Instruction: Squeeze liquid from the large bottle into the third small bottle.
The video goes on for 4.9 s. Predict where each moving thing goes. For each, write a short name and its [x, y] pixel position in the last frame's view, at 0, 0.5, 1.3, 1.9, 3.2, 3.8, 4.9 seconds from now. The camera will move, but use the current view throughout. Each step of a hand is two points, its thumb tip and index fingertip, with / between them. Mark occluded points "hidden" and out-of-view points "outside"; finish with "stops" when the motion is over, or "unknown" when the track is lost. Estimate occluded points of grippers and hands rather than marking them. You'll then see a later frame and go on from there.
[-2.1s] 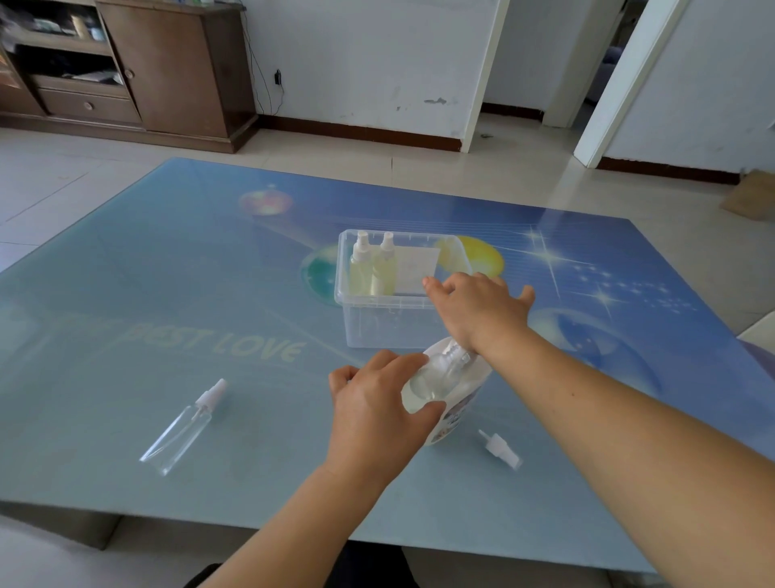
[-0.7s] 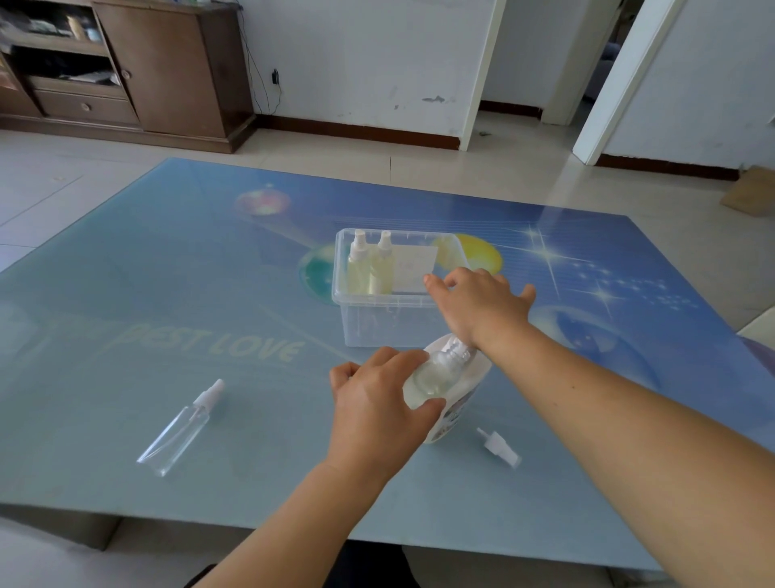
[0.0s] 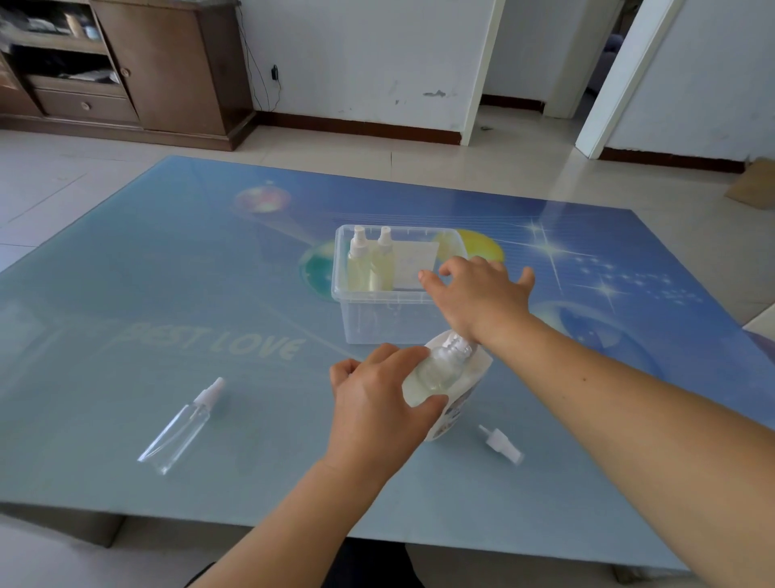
right hand: [425, 265]/[443, 271] [432, 267]/[442, 279] [426, 255]/[439, 264] [427, 250]/[440, 266] [430, 245]/[438, 266] [426, 249]/[437, 264] [426, 257]/[439, 275]

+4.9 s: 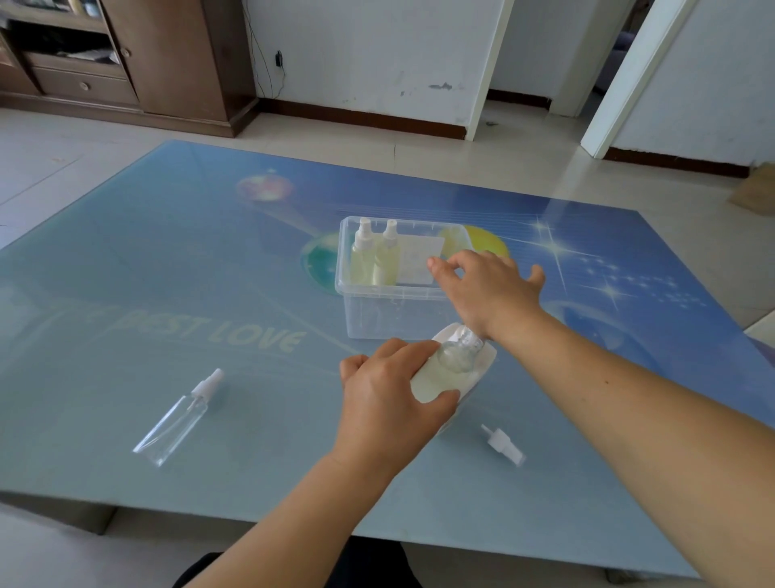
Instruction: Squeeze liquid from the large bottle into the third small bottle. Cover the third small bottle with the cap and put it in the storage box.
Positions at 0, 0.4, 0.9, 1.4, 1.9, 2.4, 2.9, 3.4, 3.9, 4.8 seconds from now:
short clear small bottle: [441, 371] [441, 370] [443, 367] [443, 374] [438, 381] [451, 405] [472, 438] [455, 446] [435, 453] [405, 461]
white spray cap with short tube: [505, 446] [505, 446] [505, 446] [505, 446] [505, 446] [505, 446] [505, 446] [497, 432] [512, 437] [453, 426]
left hand: [456, 391]/[448, 353] [458, 386]/[451, 353] [468, 383]/[458, 348] [460, 390]/[455, 353] [461, 399]/[446, 370] [473, 437]/[456, 401] [496, 475]/[478, 435] [475, 480]/[462, 446] [457, 487]/[443, 456] [424, 493]/[412, 448]
right hand: [435, 252]/[446, 271] [435, 253]/[445, 276] [436, 245]/[446, 261] [436, 252]/[443, 273] [462, 213]/[447, 252] [535, 269]/[492, 300] [509, 421]/[503, 399] [500, 429]/[492, 404] [483, 445]/[502, 420] [407, 459]/[424, 416]

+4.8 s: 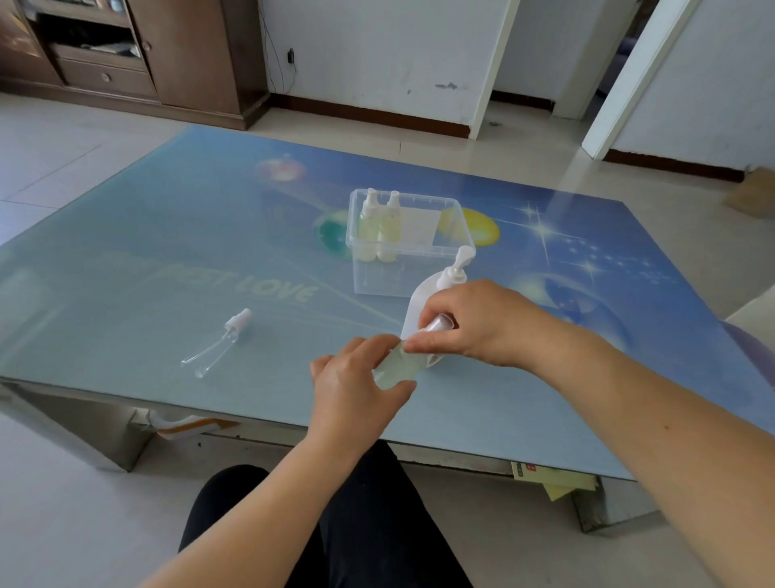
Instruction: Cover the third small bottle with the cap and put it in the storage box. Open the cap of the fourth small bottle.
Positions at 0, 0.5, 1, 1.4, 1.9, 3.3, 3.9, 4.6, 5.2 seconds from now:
short clear small bottle: [400, 365] [401, 349] [393, 333] [392, 323] [409, 218] [392, 236] [408, 246] stops
white spray cap with short tube: [436, 326] [430, 312] [422, 295] [420, 284] [441, 171] [396, 201] [414, 220] stops
slim clear small bottle: [209, 353] [209, 353] [209, 353] [209, 353] [209, 353] hidden [215, 333] [290, 351] [371, 362]
white spray cap with long tube: [239, 321] [239, 321] [239, 321] [239, 321] [239, 321] hidden [236, 317] [322, 342] [407, 353]
left hand: [413, 382]/[405, 348] [417, 365]/[405, 330] [409, 346]/[395, 311] [405, 328]/[392, 296] [415, 223]/[397, 177] [340, 238]/[340, 200] [239, 342]/[219, 319] [288, 366]/[291, 328] [380, 373]/[378, 337]
right hand: [400, 345]/[414, 324] [407, 327]/[422, 321] [399, 311]/[406, 294] [400, 297]/[401, 284] [420, 173]/[426, 167] [367, 190]/[371, 180] [272, 319]/[279, 306] [302, 326]/[316, 338] [392, 344]/[397, 345]

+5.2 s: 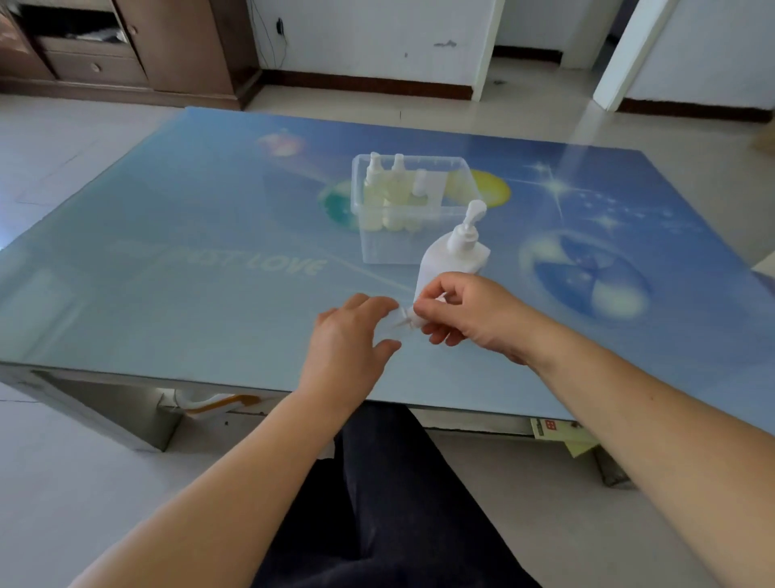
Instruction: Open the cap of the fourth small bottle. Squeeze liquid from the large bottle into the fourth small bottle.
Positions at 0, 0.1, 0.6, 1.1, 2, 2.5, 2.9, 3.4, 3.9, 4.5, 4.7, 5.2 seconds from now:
slim clear small bottle: [387, 327] [397, 323] [425, 328] [415, 317] [431, 326] [431, 302] [429, 311] [440, 297] [444, 291] [442, 286] stops
white spray cap with long tube: [424, 315] [437, 311] [468, 315] [519, 301] [524, 348] stops
large white pump bottle: [448, 269] [448, 269] [448, 269] [448, 269] [448, 269] [452, 279] [456, 306] [465, 313] stops
left hand: [397, 336]/[393, 301] [406, 338]/[402, 302] [432, 343]/[431, 307] [425, 327]/[413, 300] [445, 331]/[432, 311] [442, 316]/[430, 294] [441, 324]/[429, 304] [456, 309]/[445, 281] [458, 301]/[450, 276] [457, 298]/[450, 269] [454, 302]/[445, 272] [450, 302]/[444, 267]
right hand: [408, 306]/[413, 307] [418, 312]/[421, 303] [448, 320]/[445, 308] [503, 313]/[501, 297] [498, 286]/[512, 277] [451, 241]/[457, 227] [453, 261]/[463, 245] [509, 209]/[492, 204] [440, 170]/[451, 182] [439, 186]/[454, 196] [440, 191]/[453, 204] [441, 183]/[452, 207]

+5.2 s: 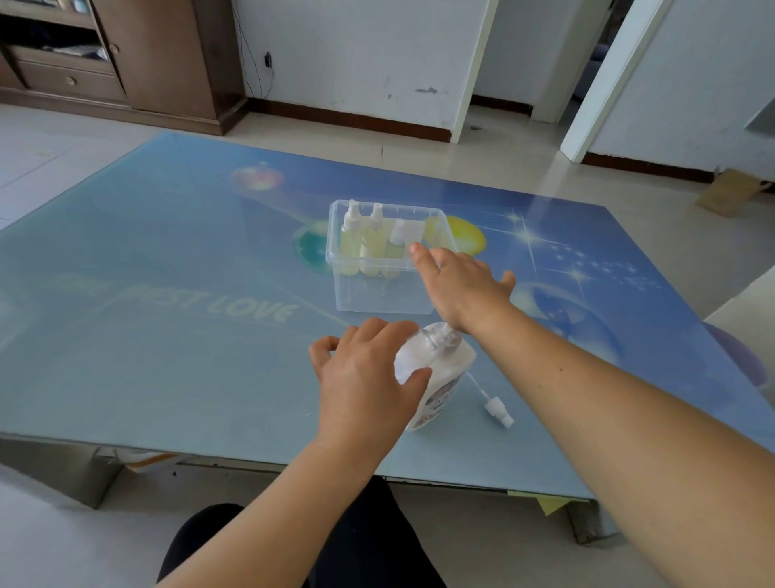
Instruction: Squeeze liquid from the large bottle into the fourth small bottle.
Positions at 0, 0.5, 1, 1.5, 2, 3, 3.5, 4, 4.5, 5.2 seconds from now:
right hand: [418, 243]/[428, 263] [411, 242]/[423, 233] [411, 239]/[426, 223] [415, 242]/[426, 242] [415, 248]/[426, 253] [422, 250]/[432, 275] [421, 246]/[432, 272] [423, 244]/[433, 269] [422, 240]/[432, 256] [423, 242]/[430, 265]

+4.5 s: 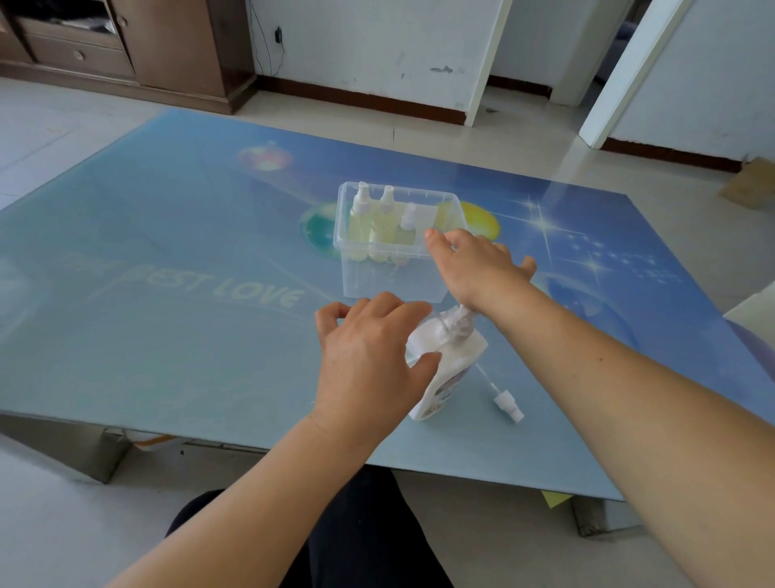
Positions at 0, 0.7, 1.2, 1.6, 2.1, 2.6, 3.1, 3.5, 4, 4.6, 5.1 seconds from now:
left hand: [433, 358]/[429, 322] [433, 359]/[430, 323] [434, 358]/[430, 322] [433, 367]/[430, 334] [437, 366]/[432, 332] [436, 363]/[431, 326] [438, 358]/[432, 320] [437, 365]/[433, 329] [434, 368]/[429, 337] [439, 367]/[435, 334] [441, 373]/[435, 344]
right hand: [436, 225]/[445, 243] [436, 228]/[443, 252] [434, 225]/[442, 243] [436, 242]/[441, 264] [439, 237]/[441, 270] [435, 234]/[438, 259] [436, 227]/[440, 250] [436, 241]/[439, 260] [447, 242]/[446, 271] [436, 233]/[447, 257] [439, 242]/[446, 268]

